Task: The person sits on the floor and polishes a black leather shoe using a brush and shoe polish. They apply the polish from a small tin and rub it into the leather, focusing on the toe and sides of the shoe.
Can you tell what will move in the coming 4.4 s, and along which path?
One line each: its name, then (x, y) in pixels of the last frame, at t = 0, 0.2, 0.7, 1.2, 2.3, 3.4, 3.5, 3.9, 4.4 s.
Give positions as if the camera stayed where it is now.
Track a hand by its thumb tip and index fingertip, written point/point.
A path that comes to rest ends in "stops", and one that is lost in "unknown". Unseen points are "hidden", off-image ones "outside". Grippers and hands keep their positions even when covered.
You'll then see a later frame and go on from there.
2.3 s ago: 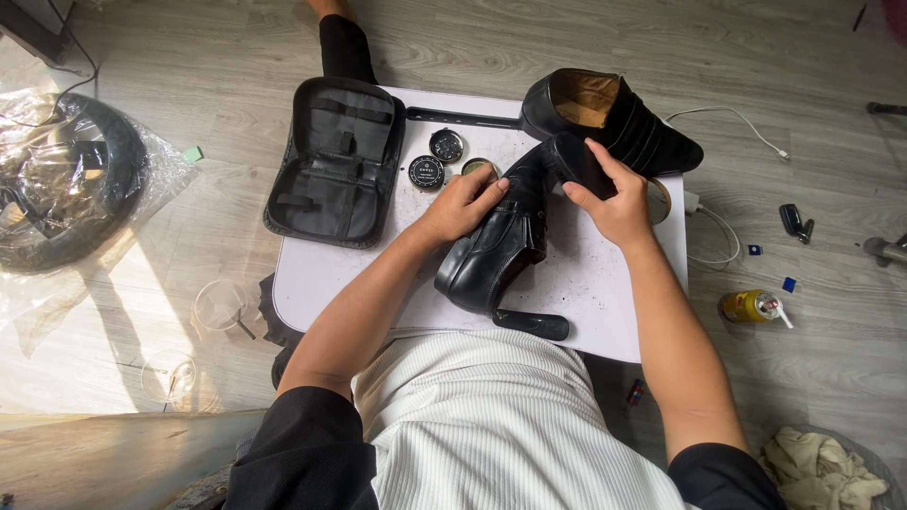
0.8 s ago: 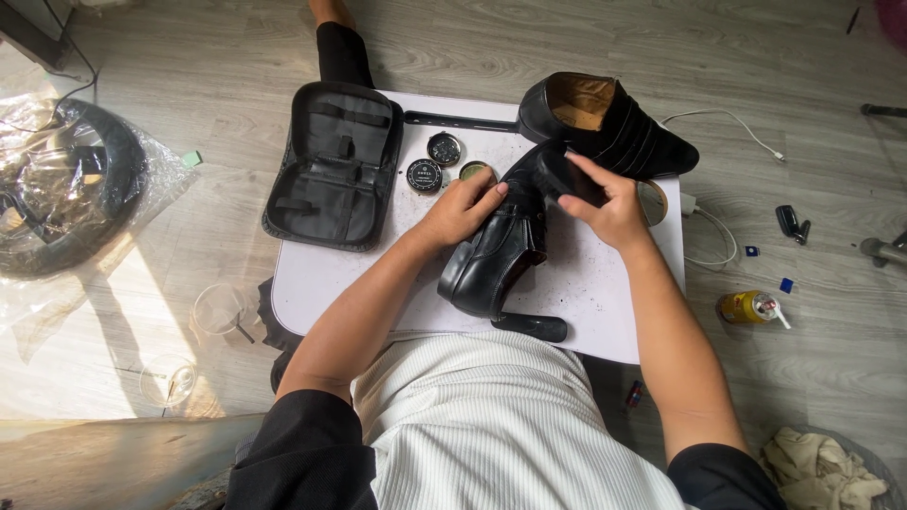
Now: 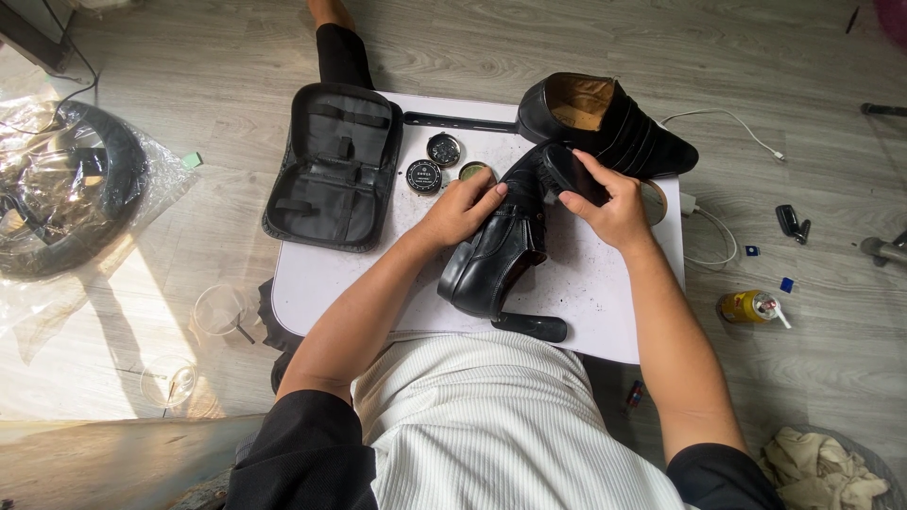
black oval shoe brush: (570, 174) (569, 174) (568, 179) (568, 181) (547, 186) (560, 175) (555, 202) (558, 177) (555, 202)
right hand: (557, 198)/(575, 152) (557, 199)/(575, 151) (558, 199)/(574, 153) (556, 200)/(574, 152) (550, 207)/(557, 163) (548, 215)/(556, 162) (550, 228)/(551, 173) (548, 217)/(558, 162) (554, 221)/(552, 174)

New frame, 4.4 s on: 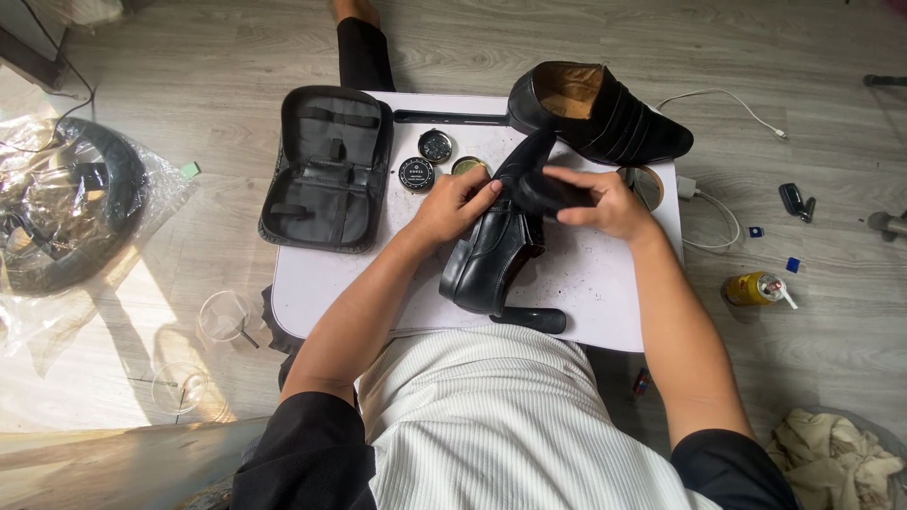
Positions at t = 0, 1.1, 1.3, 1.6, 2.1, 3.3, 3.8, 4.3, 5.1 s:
right hand: (549, 212)/(545, 164) (552, 232)/(544, 175) stops

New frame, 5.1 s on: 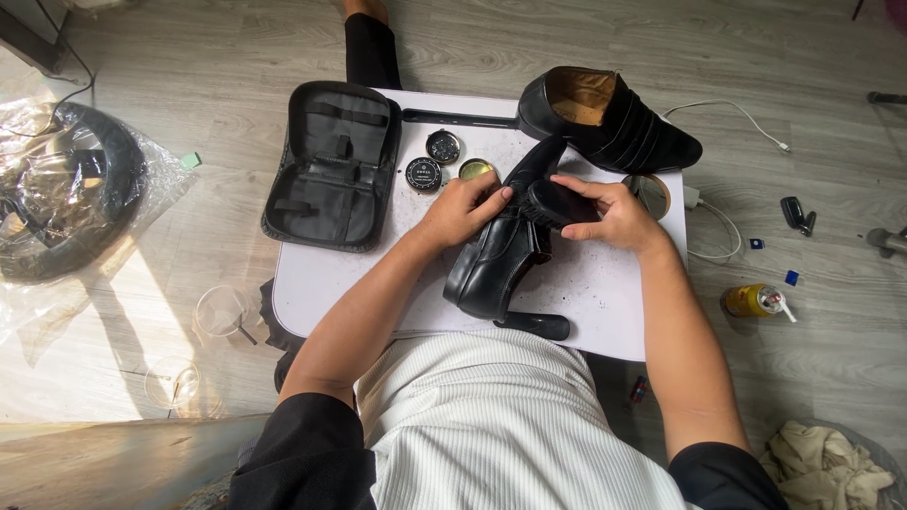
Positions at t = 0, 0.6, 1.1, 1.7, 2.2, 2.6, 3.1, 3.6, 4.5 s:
black oval shoe brush: (560, 203) (560, 203) (559, 201) (568, 174) (565, 174) (559, 173) (563, 173) (561, 172) (559, 181)
right hand: (562, 241)/(555, 178) (561, 240)/(556, 178) (560, 240)/(555, 178) (556, 211)/(569, 153) stops

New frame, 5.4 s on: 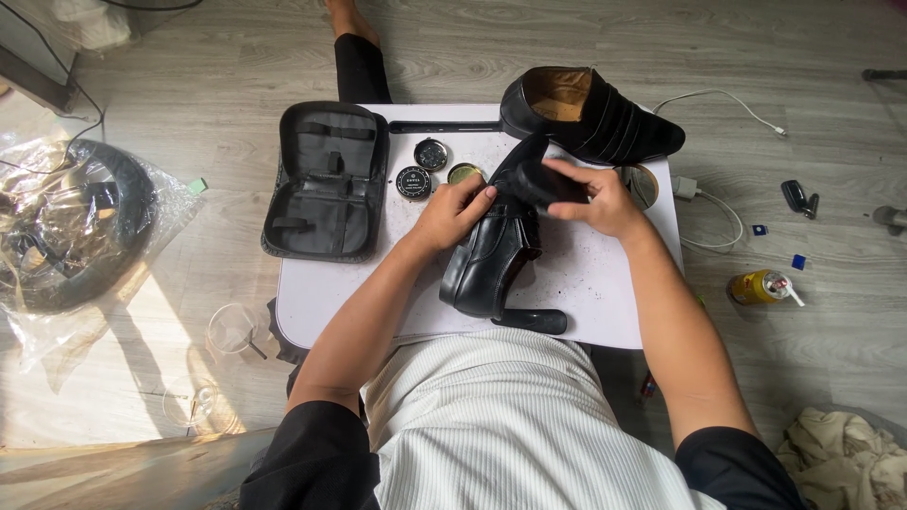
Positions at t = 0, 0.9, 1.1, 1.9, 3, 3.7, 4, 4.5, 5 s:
round polish tin with black printed lid: (412, 183) (412, 183) (412, 183) (412, 183) (412, 183) (412, 183) (412, 183) (420, 176) (422, 166)
left hand: (494, 192)/(481, 203) (492, 193)/(479, 203) (492, 193)/(479, 204) (494, 191)/(482, 202) (435, 155)/(425, 161) (466, 197)/(441, 152) (443, 191)/(414, 141) (434, 189)/(410, 147) (432, 175)/(418, 152)
right hand: (543, 211)/(544, 157) (542, 210)/(550, 159) (541, 208)/(551, 163) (533, 213)/(540, 160) (541, 228)/(532, 171) stops

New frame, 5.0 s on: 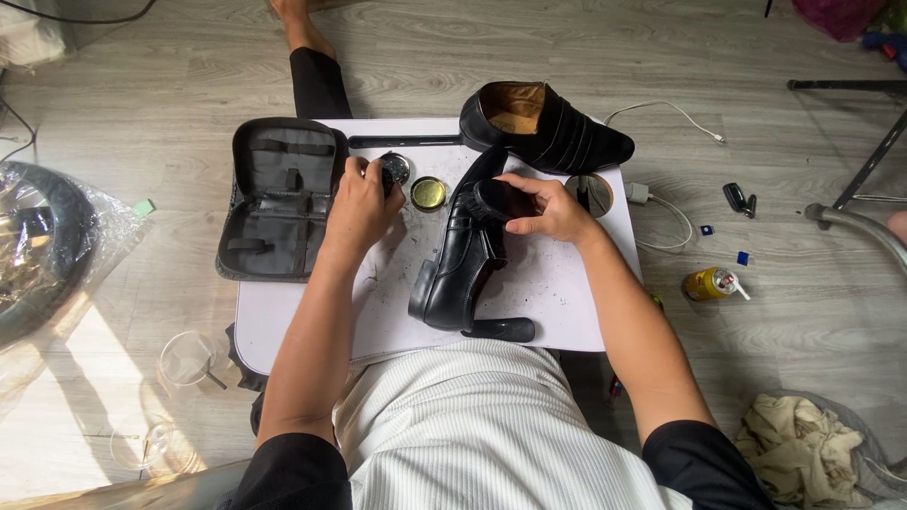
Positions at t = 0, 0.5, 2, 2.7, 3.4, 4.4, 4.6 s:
black oval shoe brush: (500, 200) (519, 186) (532, 203) stops
round polish tin with black printed lid: (384, 181) (399, 191) (421, 203) (433, 198) (425, 205) (411, 205) (410, 204)
left hand: (395, 190)/(379, 168) (414, 197)/(404, 183) (451, 205)/(394, 147) (462, 218)/(437, 173) (449, 221)/(432, 194) (459, 227)/(440, 200) (458, 228)/(439, 199)
right hand: (505, 233)/(496, 179) (521, 208)/(530, 181) (415, 228)/(426, 183) (420, 222)/(445, 183) (411, 231)/(441, 191) (402, 208)/(413, 186) (402, 210)/(407, 188)

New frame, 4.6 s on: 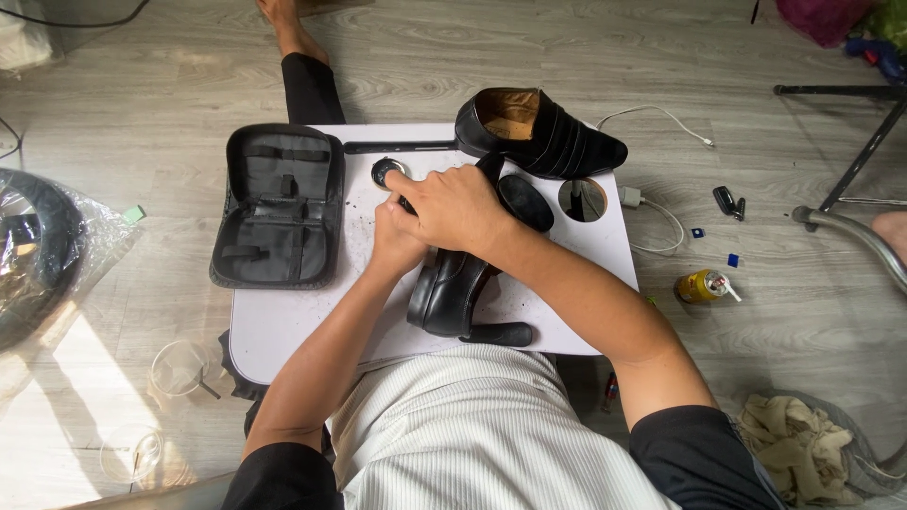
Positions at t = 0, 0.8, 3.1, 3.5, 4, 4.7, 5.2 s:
round polish tin with black printed lid: (407, 204) (408, 212) (394, 167) (444, 185) (428, 188) (428, 193) (459, 215)
left hand: (453, 228)/(435, 199) (445, 227)/(425, 193) (372, 169)/(379, 138) (413, 176)/(431, 152) (403, 187)/(421, 160) (406, 188)/(428, 165) (430, 206)/(448, 177)
right hand: (398, 210)/(403, 188) (395, 229)/(397, 198) unknown

